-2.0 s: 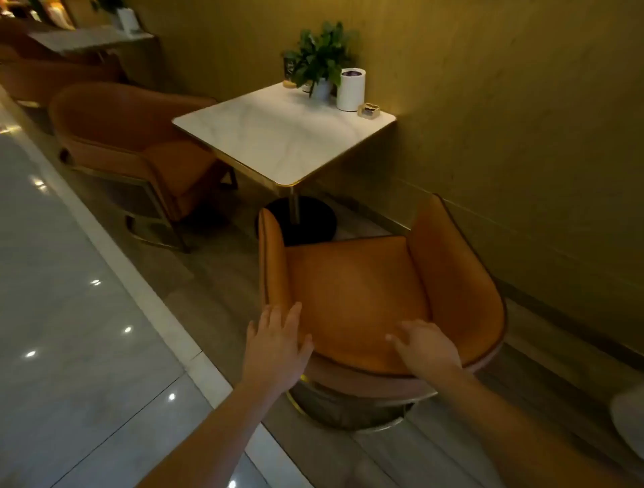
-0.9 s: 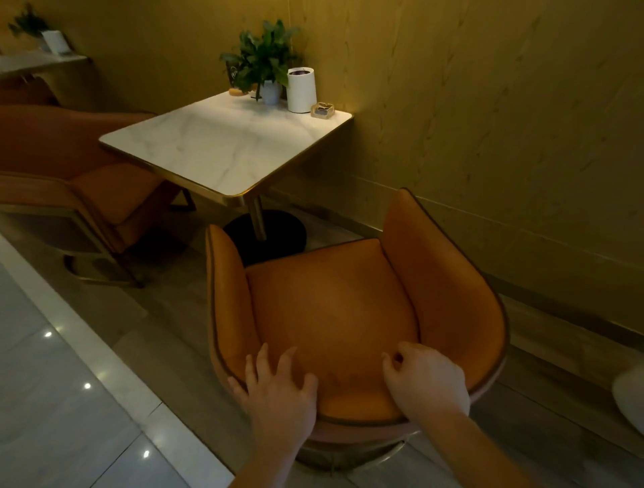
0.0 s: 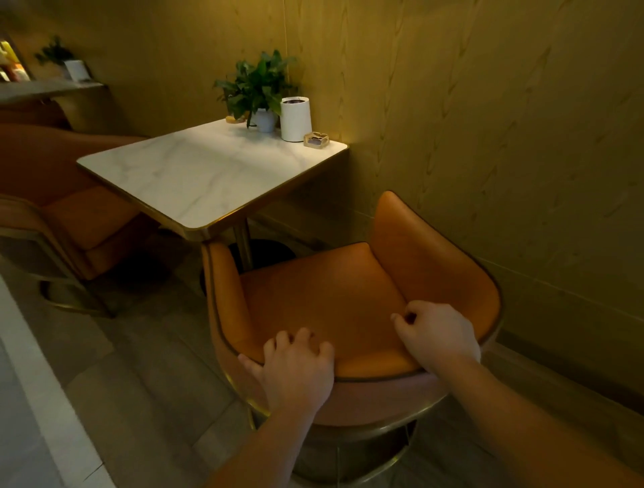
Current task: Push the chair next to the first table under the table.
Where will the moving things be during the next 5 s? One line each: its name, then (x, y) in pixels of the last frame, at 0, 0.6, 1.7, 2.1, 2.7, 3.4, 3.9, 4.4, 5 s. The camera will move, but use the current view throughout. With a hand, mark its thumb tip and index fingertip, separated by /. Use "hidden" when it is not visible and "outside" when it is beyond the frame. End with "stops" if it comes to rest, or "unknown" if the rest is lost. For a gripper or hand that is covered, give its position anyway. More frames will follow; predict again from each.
orange leather armchair: (342, 322) (353, 272) (365, 257) (360, 287) stops
left hand: (321, 337)/(314, 332) (357, 282)/(348, 281) (361, 271)/(353, 282) (350, 241)/(327, 219) (112, 220)/(99, 189) outside outside outside outside
right hand: (393, 312)/(403, 326) (407, 257)/(413, 263) (410, 246)/(416, 254) (397, 246)/(401, 242) (218, 192)/(231, 184) (43, 150)/(65, 153) outside outside outside

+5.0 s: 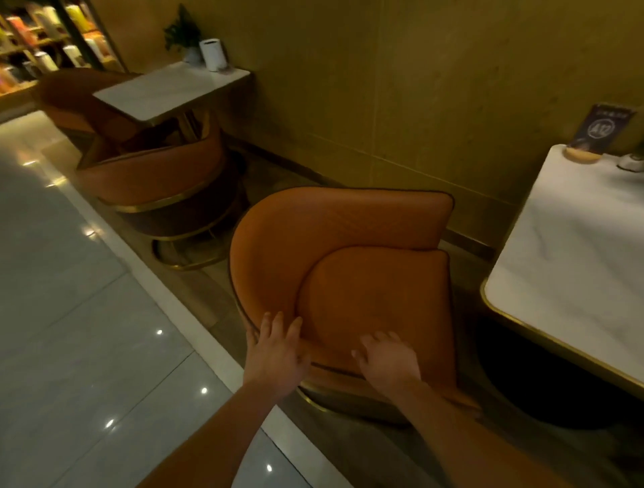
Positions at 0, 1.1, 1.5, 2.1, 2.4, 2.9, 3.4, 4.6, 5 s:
orange leather armchair: (347, 297) (341, 290) (348, 285) (360, 261) (367, 251) (380, 235) (387, 224) (395, 216) (434, 237)
left hand: (308, 348)/(299, 314) (277, 321)/(279, 304) (283, 302)/(280, 295) (301, 262)/(299, 259) (311, 249)/(308, 247) (331, 228)/(326, 227) (343, 215)/(339, 214) (341, 205)/(346, 188) (268, 167)/(266, 142)
right hand: (356, 347)/(361, 338) (318, 345)/(324, 355) (323, 326)/(329, 336) (336, 287)/(340, 297) (343, 272)/(346, 281) (360, 249)/(363, 258) (371, 236)/(374, 243) (374, 223)/(384, 228) (311, 184)/(324, 182)

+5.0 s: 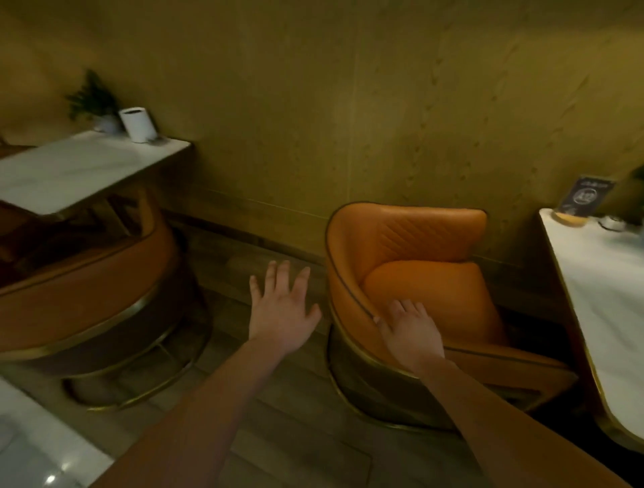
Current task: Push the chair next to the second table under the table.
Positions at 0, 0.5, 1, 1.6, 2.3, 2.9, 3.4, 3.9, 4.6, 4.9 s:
orange leather armchair: (86, 287) (86, 287) (86, 287) (86, 287) (78, 278) (83, 281) (107, 271) (136, 253) (161, 243) (165, 240)
left hand: (318, 301)/(305, 264) (74, 362)/(61, 308) outside outside outside outside (7, 288)/(27, 289) (60, 262)/(77, 264) (110, 245)/(123, 249) (121, 241)/(133, 246)
right hand: (379, 314)/(385, 303) (188, 338)/(216, 310) (12, 311)/(47, 284) outside outside (10, 284)/(14, 295) (54, 268)/(58, 278) (109, 241)/(115, 246) (157, 222)/(163, 224) (169, 218)/(176, 218)

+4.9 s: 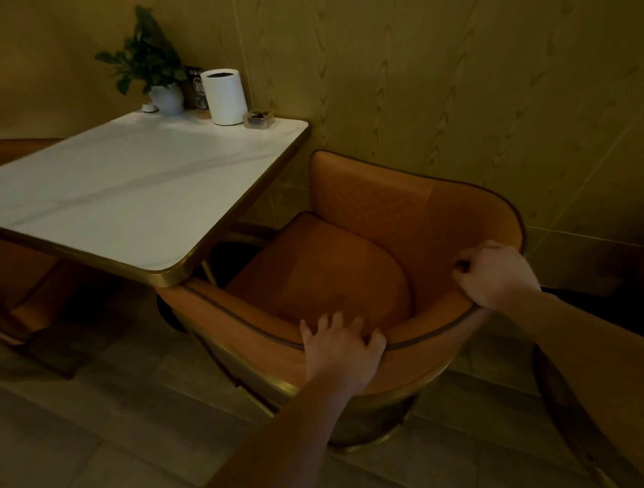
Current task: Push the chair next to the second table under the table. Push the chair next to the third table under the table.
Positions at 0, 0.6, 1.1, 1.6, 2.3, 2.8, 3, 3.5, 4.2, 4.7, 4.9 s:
orange leather armchair: (347, 287) (347, 276) (349, 274) (342, 268) (346, 267) (362, 259) stops
left hand: (376, 326)/(363, 324) (389, 308)/(376, 307) (392, 298)/(378, 294) (394, 287)/(378, 285) (391, 292)/(379, 294) (312, 287)/(290, 240) (219, 293)/(194, 207) outside unknown
right hand: (453, 263)/(453, 260) (457, 248)/(458, 247) (457, 241)/(457, 239) (459, 229)/(458, 230) (421, 260)/(428, 263) (410, 242)/(414, 219) (347, 219)/(358, 186) outside outside outside outside

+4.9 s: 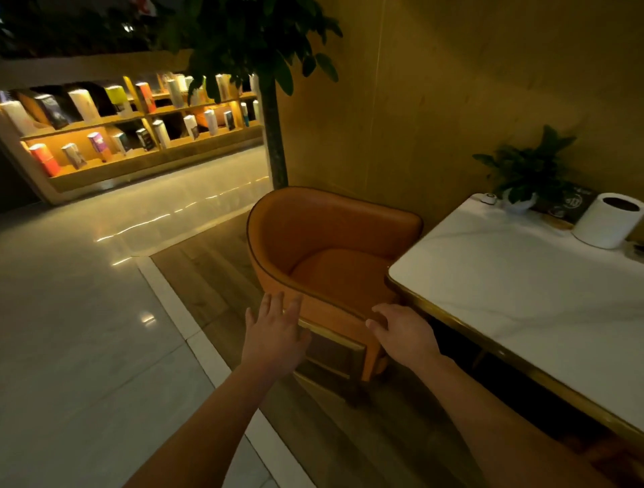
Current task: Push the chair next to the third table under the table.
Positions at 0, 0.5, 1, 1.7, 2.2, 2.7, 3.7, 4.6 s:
orange leather armchair: (327, 277) (327, 277) (327, 277) (324, 261) (335, 250) (344, 242) (354, 236) (358, 229)
left hand: (309, 324)/(298, 289) (277, 270)/(278, 247) (280, 256)/(282, 250) (282, 258)/(285, 254) (301, 244)/(302, 243) (315, 234)/(316, 232) (328, 225)/(326, 225) (320, 197)/(328, 195)
right hand: (367, 317)/(372, 303) (324, 285)/(330, 284) (317, 279)/(325, 284) (327, 277)/(326, 285) (346, 264)/(346, 272) (358, 253)/(356, 261) (370, 243)/(368, 250) (339, 214)/(347, 219)

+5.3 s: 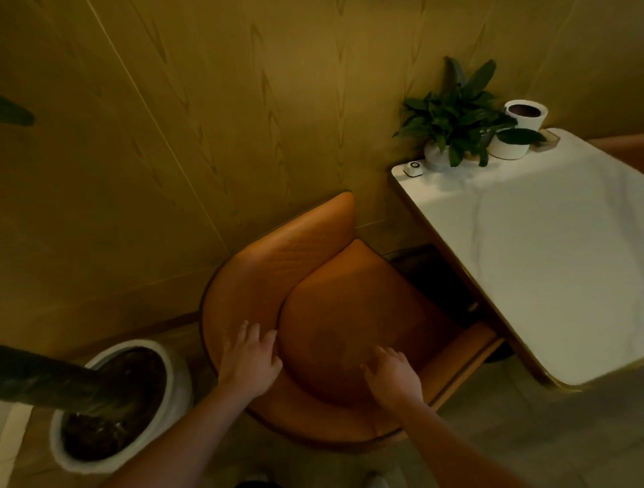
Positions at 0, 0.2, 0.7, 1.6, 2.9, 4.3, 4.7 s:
orange leather armchair: (337, 327) (337, 327) (337, 327) (320, 322) (321, 315) (325, 315) (326, 319)
left hand: (279, 351)/(272, 324) (260, 327)/(257, 302) (241, 300)/(243, 275) (250, 309)/(260, 306) (241, 288)/(247, 290) (264, 291)/(266, 288) (260, 293)/(262, 288)
right hand: (365, 361)/(369, 341) (363, 355)/(369, 345) (356, 386)/(377, 380) (273, 363)/(275, 377) (261, 340)/(274, 351) (385, 378)/(421, 362) (376, 387)/(415, 375)

